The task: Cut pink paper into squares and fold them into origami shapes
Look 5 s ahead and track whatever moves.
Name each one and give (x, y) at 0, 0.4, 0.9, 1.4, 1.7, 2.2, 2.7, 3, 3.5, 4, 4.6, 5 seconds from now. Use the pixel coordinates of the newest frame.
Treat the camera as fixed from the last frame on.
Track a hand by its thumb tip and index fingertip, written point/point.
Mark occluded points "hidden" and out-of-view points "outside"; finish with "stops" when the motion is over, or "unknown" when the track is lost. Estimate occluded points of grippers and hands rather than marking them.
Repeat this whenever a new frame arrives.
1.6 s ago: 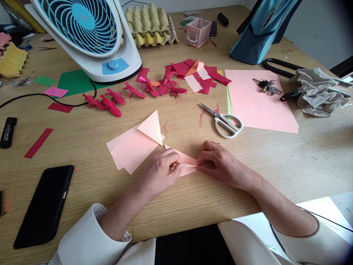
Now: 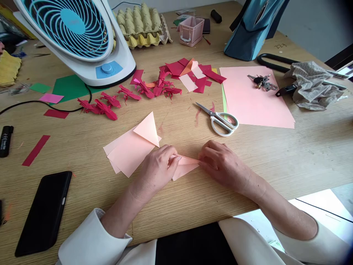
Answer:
left hand: (176, 156)/(174, 162) (177, 156)/(175, 162) (176, 155)/(175, 160) (176, 154)/(174, 160) (176, 154)/(174, 160) (176, 154)/(175, 161) (176, 154)/(175, 160) (176, 154)/(175, 159) (176, 153)/(175, 158) (176, 153)/(174, 157) (175, 153)/(173, 156) (168, 153)/(171, 152)
right hand: (203, 162)/(201, 163) (205, 174)/(198, 170) (207, 174)/(197, 164) (209, 174)/(198, 163) (209, 173)/(199, 162) (208, 163)/(205, 164) (204, 160)/(205, 164) (203, 159)/(206, 164) (202, 159)/(206, 163) (201, 163)/(195, 163) (198, 170)/(187, 160) (198, 169)/(187, 160)

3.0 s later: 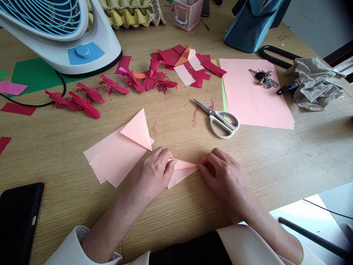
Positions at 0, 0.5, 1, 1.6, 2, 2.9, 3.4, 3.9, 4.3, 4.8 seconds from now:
pink folded paper triangle: (180, 170) (180, 170) (180, 170) (178, 170) (173, 170) (170, 163) (177, 166) (170, 162) (172, 169) (172, 169)
left hand: (172, 160)/(170, 166) (172, 158)/(170, 164) (172, 159)/(170, 163) (170, 158)/(169, 161) (163, 160)/(167, 158) (180, 185)/(185, 167) (180, 186)/(185, 167) (188, 191)/(189, 167) (172, 193)/(167, 170) (169, 192)/(164, 170)
right hand: (201, 165)/(205, 170) (200, 164)/(205, 169) (199, 170)/(193, 170) (197, 177)/(184, 166) (197, 176)/(184, 166) (197, 181)/(187, 168) (207, 180)/(198, 167) (201, 182)/(194, 168) (202, 181)/(195, 167) (190, 170)/(192, 167)

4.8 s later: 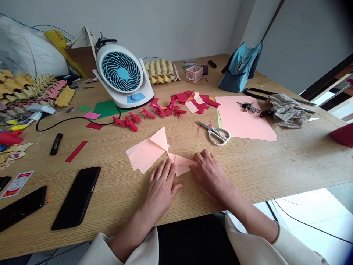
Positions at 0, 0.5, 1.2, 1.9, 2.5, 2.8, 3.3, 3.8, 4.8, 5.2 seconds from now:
pink folded paper triangle: (181, 164) (177, 167) (165, 144) (163, 150) (162, 145) (162, 140) (162, 141) (162, 140) (181, 125) (181, 132)
left hand: (179, 182)/(175, 164) (177, 181)/(173, 161) (172, 140)/(172, 142) (172, 144)/(171, 148) (168, 141)/(167, 147) (172, 144)/(171, 146) (164, 140)/(162, 147) (159, 137)/(157, 146) (155, 144)/(158, 135) (156, 141)/(160, 139)
right hand: (194, 165)/(196, 163) (188, 172)/(195, 175) (166, 149)/(175, 154) (166, 157)/(178, 160) (168, 154)/(177, 159) (168, 151)/(177, 157) (168, 150)/(180, 157) (176, 147)/(184, 154) (188, 134)/(196, 142) (190, 133)/(193, 127)

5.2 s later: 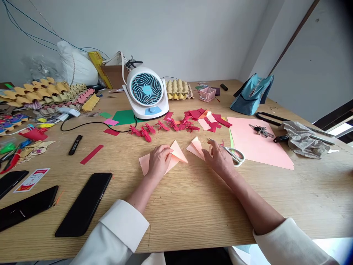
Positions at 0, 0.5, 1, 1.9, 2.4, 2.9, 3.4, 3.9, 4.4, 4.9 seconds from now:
pink folded paper triangle: (178, 152) (189, 155) (189, 159) (188, 163) stops
left hand: (170, 153)/(174, 152) (178, 159)/(182, 160) (176, 161)/(179, 159) (179, 164)/(183, 162) (186, 166)/(189, 163) (189, 170)/(189, 162) (186, 165)/(186, 164) (183, 161)/(183, 162) (183, 161)/(183, 164) (183, 161)/(181, 164)
right hand: (204, 150)/(207, 145) (191, 160)/(191, 153) (196, 154)/(196, 153) (195, 157)/(196, 156) (195, 161)/(192, 161) (195, 162)/(192, 163) (193, 164)/(193, 164) (195, 161)/(196, 163) (196, 162)/(196, 163) (197, 161)/(199, 161)

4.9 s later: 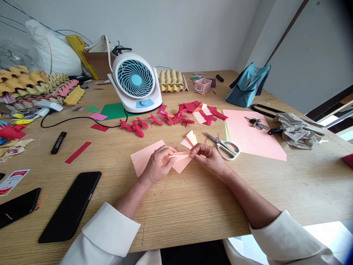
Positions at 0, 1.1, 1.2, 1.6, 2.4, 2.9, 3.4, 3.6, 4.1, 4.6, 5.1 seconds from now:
pink folded paper triangle: (181, 161) (179, 168) (180, 168) (185, 174) stops
left hand: (176, 157)/(174, 160) (173, 160)/(174, 162) (174, 162)/(175, 164) (176, 172)/(178, 175) (184, 171)/(181, 175) (181, 167)/(179, 173) (178, 166)/(177, 170) stops
right hand: (191, 156)/(193, 156) (191, 163)/(192, 164) (192, 165)/(193, 167) (198, 172)/(198, 177) (198, 174)/(199, 177) (198, 174)/(199, 177) (199, 174)/(200, 178) (199, 172)/(201, 176) (199, 172)/(201, 175) (207, 174)/(202, 178) (204, 178)/(195, 176)

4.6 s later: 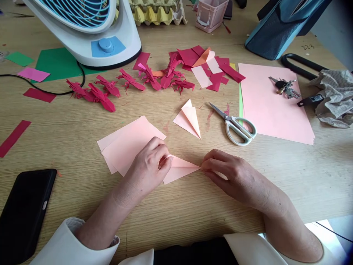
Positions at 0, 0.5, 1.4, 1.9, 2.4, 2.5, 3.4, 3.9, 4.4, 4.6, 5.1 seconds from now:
pink folded paper triangle: (178, 169) (177, 168) (176, 168) (172, 160) (179, 164) (179, 164) (176, 164) (177, 164) (171, 160) stops
left hand: (169, 156)/(167, 163) (168, 156)/(167, 162) (169, 163)/(176, 157) (173, 177)/(182, 163) (179, 181)/(186, 163) (181, 182)/(186, 164) (195, 202)/(197, 166) (199, 203)/(195, 166) (195, 200)/(192, 168) stops
right hand: (210, 171)/(203, 176) (205, 175)/(192, 172) (197, 173)/(187, 166) (197, 172)/(185, 163) (208, 162)/(201, 155) (209, 162)/(201, 156) (209, 164)/(203, 157) (211, 163)/(203, 159) (208, 178)/(199, 173) (207, 181)/(199, 173) (207, 180)/(197, 169)

